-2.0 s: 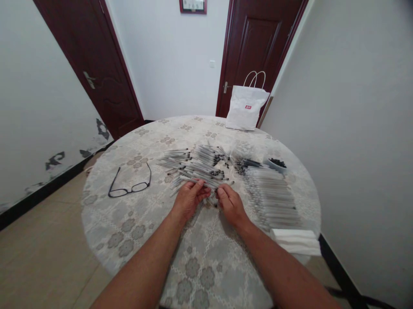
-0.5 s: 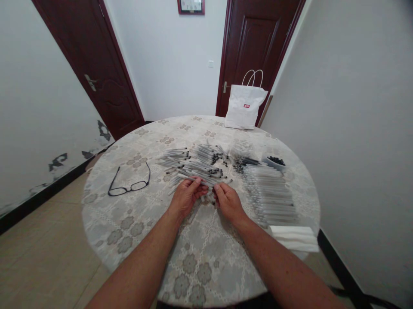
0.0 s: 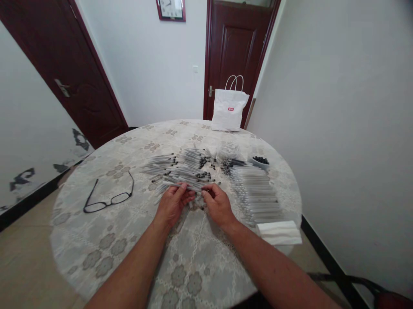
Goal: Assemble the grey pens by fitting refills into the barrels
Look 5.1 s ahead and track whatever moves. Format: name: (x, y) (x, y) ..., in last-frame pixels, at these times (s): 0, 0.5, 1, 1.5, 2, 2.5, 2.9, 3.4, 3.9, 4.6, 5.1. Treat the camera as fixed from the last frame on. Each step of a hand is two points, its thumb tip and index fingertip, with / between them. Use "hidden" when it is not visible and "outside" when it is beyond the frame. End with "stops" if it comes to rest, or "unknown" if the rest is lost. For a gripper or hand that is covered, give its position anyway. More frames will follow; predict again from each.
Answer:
grey pen barrel: (192, 189) (186, 190) (186, 192) (189, 194) (185, 193) (186, 196) (188, 194) (203, 195) (204, 190) (204, 192) (188, 200)
black pen refill: hidden hidden hidden (199, 195) (239, 162) (235, 161) hidden hidden hidden hidden hidden
small black pen tip: (203, 190) (210, 192) (252, 153) hidden hidden hidden hidden hidden hidden hidden hidden
clear pen cap: hidden hidden hidden hidden hidden hidden hidden (206, 189) (207, 187) (208, 185) (215, 192)
left hand: (188, 185)/(186, 186) (181, 182)/(180, 186) (183, 183)/(183, 186) (186, 185)/(186, 187) (184, 184)/(186, 192) (189, 188)/(191, 190) (191, 196)/(199, 191) (204, 202)/(203, 212) (208, 195)/(212, 197) (205, 192)/(207, 202) (189, 183)/(191, 180)
right hand: (204, 192)/(202, 191) (214, 194)/(208, 196) (250, 159)/(250, 153) (204, 200)/(197, 200) (248, 164)/(249, 166) (247, 162)/(245, 163) (202, 182)/(199, 177) (206, 190)/(206, 189) (207, 186)/(206, 191) (208, 183)/(207, 188) (219, 195)/(215, 195)

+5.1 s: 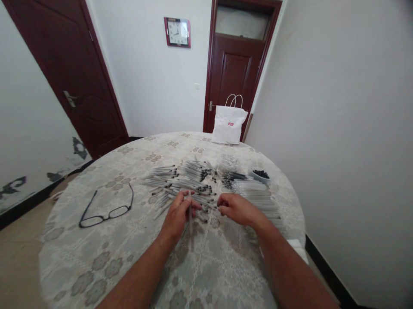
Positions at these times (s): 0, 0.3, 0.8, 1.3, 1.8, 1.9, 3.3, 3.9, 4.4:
grey pen barrel: (190, 215) (190, 215) (196, 206) (204, 210) (252, 189) (257, 191) hidden hidden hidden
grey pen barrel: hidden hidden hidden hidden hidden hidden (200, 219) (201, 211) (197, 210)
clear pen cap: (217, 207) (235, 165) hidden hidden hidden hidden hidden hidden hidden
left hand: (192, 196)/(194, 193) (191, 197)/(189, 191) (196, 198)/(189, 191) (197, 198)/(193, 199) (194, 208)/(188, 212) (194, 212)/(186, 215) (191, 226)/(189, 227) (191, 221)/(194, 220) (192, 220)/(191, 221)
right hand: (222, 209)/(218, 210) (234, 170)/(231, 166) (207, 214)/(203, 215) (213, 219)/(209, 218) (262, 193)/(259, 192) (268, 194)/(264, 192) (212, 226)/(211, 221) (215, 215)/(212, 212) (214, 215)/(211, 210)

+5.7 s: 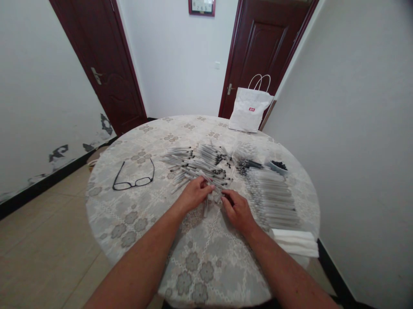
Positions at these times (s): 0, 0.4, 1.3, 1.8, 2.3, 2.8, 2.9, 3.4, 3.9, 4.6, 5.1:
grey pen barrel: (215, 190) (218, 188) (220, 188) (220, 186) (220, 189) (220, 187) (219, 187) (219, 187) (214, 186) (210, 183) (215, 185)
small black pen tip: hidden hidden hidden hidden hidden hidden hidden (227, 192) (225, 193) (285, 158) hidden
left hand: (214, 187)/(213, 185) (214, 181)/(214, 183) (217, 182)/(216, 183) (217, 182)/(216, 183) (217, 183)/(217, 184) (216, 182)/(216, 183) (215, 181)/(215, 182) (215, 182)/(216, 182) (210, 176)/(210, 180) (210, 174)/(208, 178) (218, 181)/(216, 184)
right hand: (224, 198)/(220, 194) (235, 190)/(227, 198) (230, 192)/(226, 199) (229, 193)/(225, 195) (231, 193)/(226, 197) (230, 193)/(226, 199) (228, 194)/(226, 194) (231, 192)/(227, 190) (228, 195)/(227, 193) (284, 165)/(281, 160) (225, 196)/(218, 192)

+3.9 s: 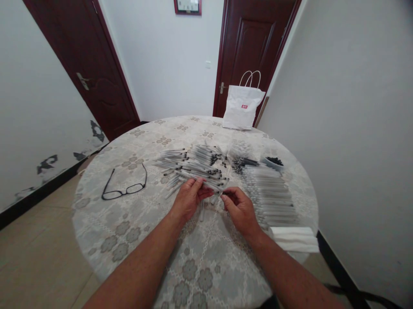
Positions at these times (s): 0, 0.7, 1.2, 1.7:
grey pen barrel: (209, 188) (204, 185) (210, 187) (200, 184)
black pen refill: hidden hidden (218, 192) (240, 197)
small black pen tip: (221, 194) (280, 154) hidden hidden
left hand: (204, 178)/(204, 182) (203, 176)/(202, 180) (212, 183)/(211, 186) (200, 176)/(202, 183)
right hand: (223, 197)/(223, 194) (279, 161)/(276, 156) (220, 198)/(213, 194) (251, 196)/(246, 199)

